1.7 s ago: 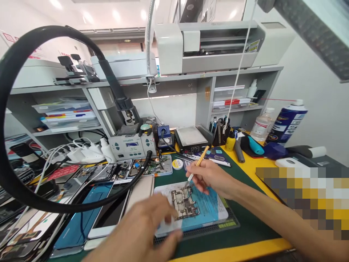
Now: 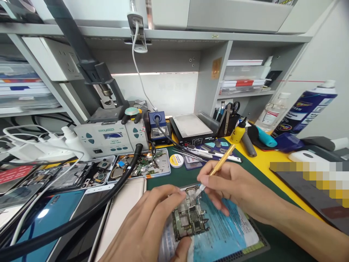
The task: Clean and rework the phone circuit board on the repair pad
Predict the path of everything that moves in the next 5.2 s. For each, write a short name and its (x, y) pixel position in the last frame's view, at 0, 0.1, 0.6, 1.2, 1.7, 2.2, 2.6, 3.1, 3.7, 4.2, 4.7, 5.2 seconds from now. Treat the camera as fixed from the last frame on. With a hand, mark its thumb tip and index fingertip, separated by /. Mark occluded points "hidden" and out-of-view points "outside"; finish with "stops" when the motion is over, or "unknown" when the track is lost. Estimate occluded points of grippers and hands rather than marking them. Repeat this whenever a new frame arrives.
gold-handled craft knife: (215, 170) (216, 167) (218, 170) (225, 167) (225, 179) (224, 178) (226, 180) (230, 183) (230, 184) (226, 180) (220, 183) (224, 179)
left hand: (172, 227)/(183, 194) (172, 227)/(183, 195) (175, 224)/(180, 188) (180, 228)/(186, 192) (178, 231)/(186, 194) (176, 229)/(186, 193) (176, 230)/(185, 193) (177, 230)/(186, 195) stops
right hand: (198, 180)/(204, 184) (197, 179)/(202, 186) (199, 181)/(199, 186) (203, 180)/(203, 184) (199, 193)/(207, 198) (195, 188)/(203, 196) (196, 194)/(203, 199) (200, 194)/(203, 202) (199, 196)/(201, 206) (198, 193)/(199, 201) (194, 195)/(194, 205) (199, 192)/(203, 205)

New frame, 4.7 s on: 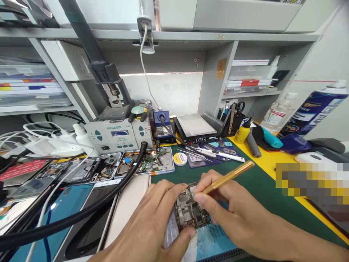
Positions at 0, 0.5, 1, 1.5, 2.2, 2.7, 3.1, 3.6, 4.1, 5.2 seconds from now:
gold-handled craft knife: (224, 180) (228, 176) (230, 177) (225, 174) (230, 177) (224, 174) (228, 176) (226, 174) (232, 169) (203, 161)
right hand: (198, 190)/(198, 201) (203, 187)/(207, 201) (203, 189)/(205, 202) (200, 188)/(204, 202) (204, 189)/(205, 202) (200, 187)/(205, 201) (202, 188)/(205, 203) (201, 189)/(204, 202) (207, 185)/(210, 190) (199, 183)/(188, 175)

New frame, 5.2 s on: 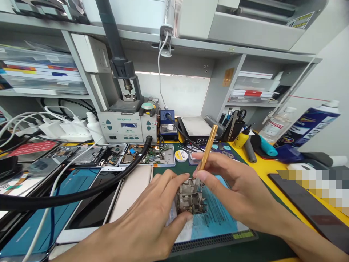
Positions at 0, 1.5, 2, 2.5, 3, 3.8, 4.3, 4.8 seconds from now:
gold-handled craft knife: (206, 154) (199, 155) (199, 156) (206, 155) (205, 157) (201, 155) (201, 154) (199, 154)
right hand: (200, 173)/(191, 164) (195, 173)/(193, 174) (196, 173)/(193, 174) (200, 173)/(190, 165) (198, 175)/(191, 169) (197, 172)/(190, 170) (197, 171)/(194, 174) (196, 170)/(193, 174)

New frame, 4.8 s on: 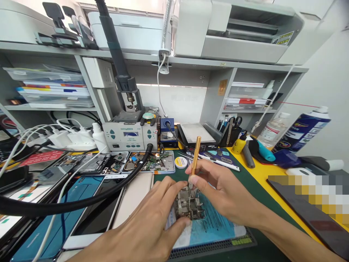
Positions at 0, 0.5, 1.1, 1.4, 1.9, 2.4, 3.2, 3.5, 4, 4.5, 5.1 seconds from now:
gold-handled craft knife: (195, 161) (195, 161) (202, 163) (202, 164) (200, 164) (198, 163) (200, 162) (198, 161) (197, 161) (197, 160) (202, 162)

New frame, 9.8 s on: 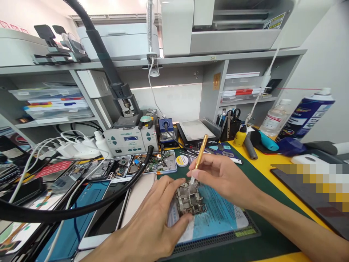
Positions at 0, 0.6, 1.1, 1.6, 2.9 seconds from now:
gold-handled craft knife: (199, 159) (199, 161) (201, 161) (206, 157) (209, 154)
left hand: (184, 214)/(189, 184) (188, 216)/(186, 185) (183, 199)/(185, 198) (177, 187)/(180, 193) outside
right hand: (190, 172)/(191, 173) (189, 169)/(191, 170) (192, 173)/(189, 174) (195, 167)/(192, 165) (197, 163)/(195, 159)

